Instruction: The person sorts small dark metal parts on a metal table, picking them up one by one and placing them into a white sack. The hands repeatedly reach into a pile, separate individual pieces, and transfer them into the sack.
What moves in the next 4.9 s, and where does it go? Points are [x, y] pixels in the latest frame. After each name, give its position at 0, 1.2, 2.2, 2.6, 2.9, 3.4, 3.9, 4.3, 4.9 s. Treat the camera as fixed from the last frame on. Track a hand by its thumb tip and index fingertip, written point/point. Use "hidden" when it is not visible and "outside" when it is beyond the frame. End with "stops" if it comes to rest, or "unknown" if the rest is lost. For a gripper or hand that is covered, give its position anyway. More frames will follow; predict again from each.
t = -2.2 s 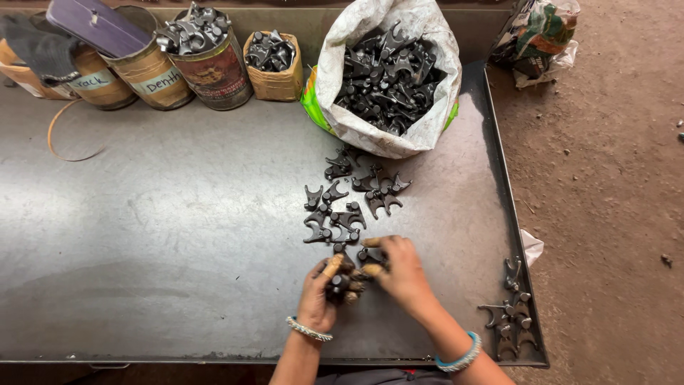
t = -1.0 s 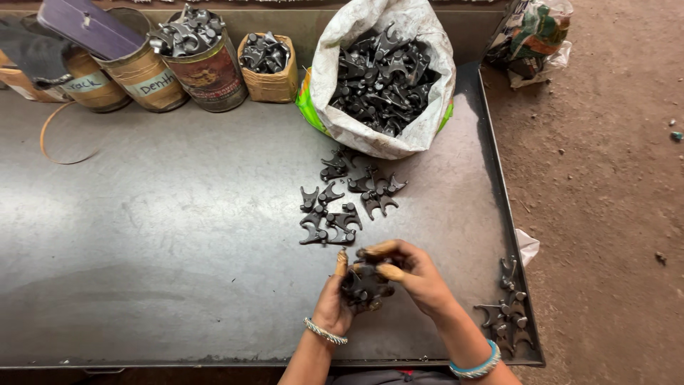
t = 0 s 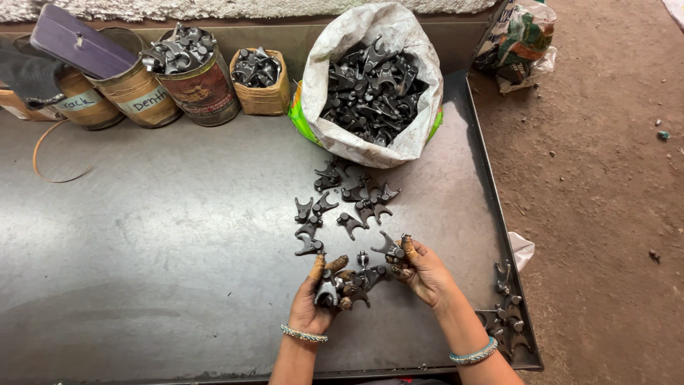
handful of metal fork parts: [330, 290] [344, 181] hidden hidden hidden hidden hidden hidden hidden
dark metal fork part: hidden hidden hidden [359, 289] [337, 292] [326, 291] [348, 282] [351, 277] hidden
left hand: [317, 261]/[344, 261] [363, 184]/[357, 166] [364, 279]/[360, 274] [347, 271]/[366, 268] [328, 265]/[363, 259] [309, 257]/[356, 255] [342, 291]/[324, 269] [364, 291]/[341, 274] [331, 262]/[337, 257]
right hand: [405, 238]/[396, 242] [362, 260]/[368, 243] [406, 266]/[407, 253] [385, 289]/[385, 284] [395, 278]/[391, 252] [390, 277]/[386, 260] [419, 263]/[426, 246] [445, 259]/[431, 251] [378, 288]/[383, 263]

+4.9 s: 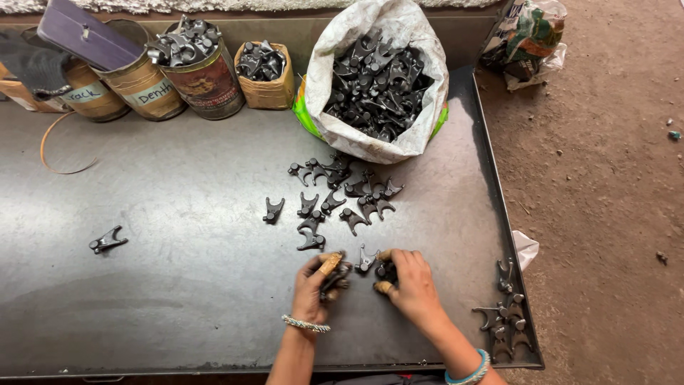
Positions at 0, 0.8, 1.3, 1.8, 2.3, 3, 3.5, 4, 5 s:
handful of metal fork parts: [333, 280] [350, 271] [318, 279] [353, 284] [356, 198] hidden hidden hidden hidden
dark metal fork part: [367, 260] [367, 260] [367, 260] [367, 260] [367, 260] [368, 251] [403, 261] [392, 265] hidden
left hand: [333, 257]/[339, 252] [361, 264]/[353, 250] [302, 255]/[320, 263] [337, 258]/[358, 259] [339, 171]/[358, 170] [363, 168]/[331, 141] [359, 216]/[352, 192] [362, 266]/[364, 256] [342, 260]/[327, 247]
right hand: [379, 284]/[385, 259] [423, 264]/[418, 248] [374, 276]/[357, 261] [394, 260]/[393, 243] [373, 248]/[374, 234] [372, 265]/[376, 243] [398, 274]/[408, 252] [408, 265]/[398, 262] [397, 259]/[403, 244]

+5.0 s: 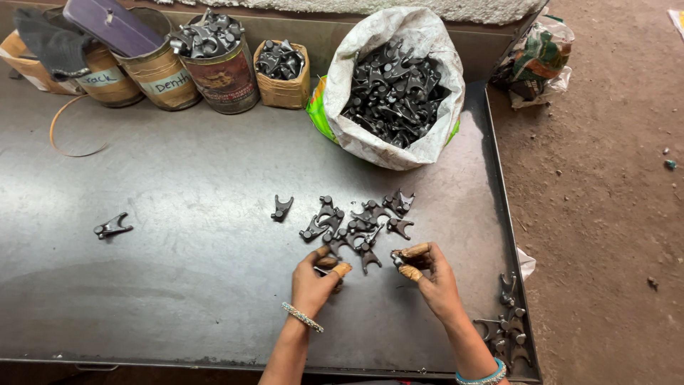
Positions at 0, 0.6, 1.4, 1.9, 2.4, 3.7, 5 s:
handful of metal fork parts: [326, 272] [350, 272] [383, 194] hidden hidden hidden hidden
left hand: [345, 264]/[330, 249] [337, 245]/[360, 251] [360, 160]/[395, 161] [366, 144]/[350, 130] [350, 179]/[325, 171] [336, 243]/[321, 230] [349, 258]/[358, 259]
right hand: [400, 267]/[407, 252] [400, 240]/[401, 222] [399, 221]/[409, 200] [391, 209]/[402, 193] [380, 208]/[396, 186] [409, 267]/[418, 245] [375, 262]/[376, 246]

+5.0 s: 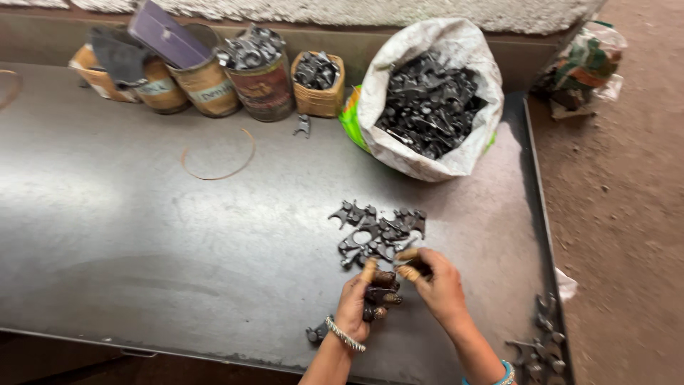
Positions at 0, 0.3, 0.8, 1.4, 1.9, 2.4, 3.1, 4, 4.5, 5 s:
dark metal fork part: [317, 333] [317, 333] [317, 333] [317, 333] [317, 333] [318, 336] [385, 286] hidden hidden hidden
handful of metal fork parts: hidden hidden hidden hidden [361, 315] [295, 349] [381, 316] [335, 296] [407, 108] hidden
dark metal fork part: hidden hidden [409, 265] [437, 284] hidden hidden hidden hidden hidden hidden
dark metal fork part: hidden hidden hidden hidden hidden [414, 296] [446, 298] hidden hidden hidden
dark metal fork part: hidden hidden hidden hidden hidden hidden hidden [387, 269] [453, 125] hidden
left hand: [374, 268]/[384, 269] [333, 164]/[317, 152] [322, 134]/[314, 123] [352, 212]/[350, 214] [349, 287]/[368, 284] [317, 359]/[303, 355] [399, 300]/[399, 306] [319, 272]/[342, 276] [381, 90]/[398, 80] [355, 284]/[338, 227]
right hand: [401, 273]/[402, 257] [397, 270]/[402, 258] [412, 285]/[415, 276] [455, 283]/[438, 275] [393, 291]/[389, 275] [416, 313]/[419, 302] [465, 292]/[454, 293] [390, 290]/[404, 275] [456, 152]/[472, 142] [384, 290]/[381, 267]

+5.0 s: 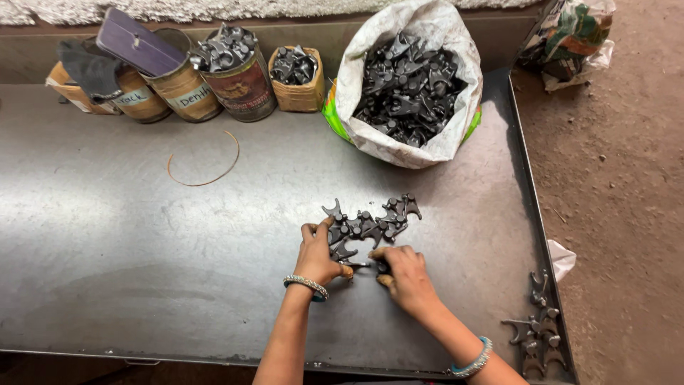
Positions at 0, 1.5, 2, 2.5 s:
handful of metal fork parts: hidden [397, 302] [398, 292] [347, 282]
dark metal fork part: hidden [410, 275] [412, 258] [413, 257]
left hand: [350, 275]/[330, 219] [400, 276]/[406, 272] [394, 265]/[407, 266] [348, 253]/[356, 244]
right hand: [380, 278]/[375, 256] [448, 279]/[452, 259] [466, 262]/[447, 257] [413, 268]/[426, 252]

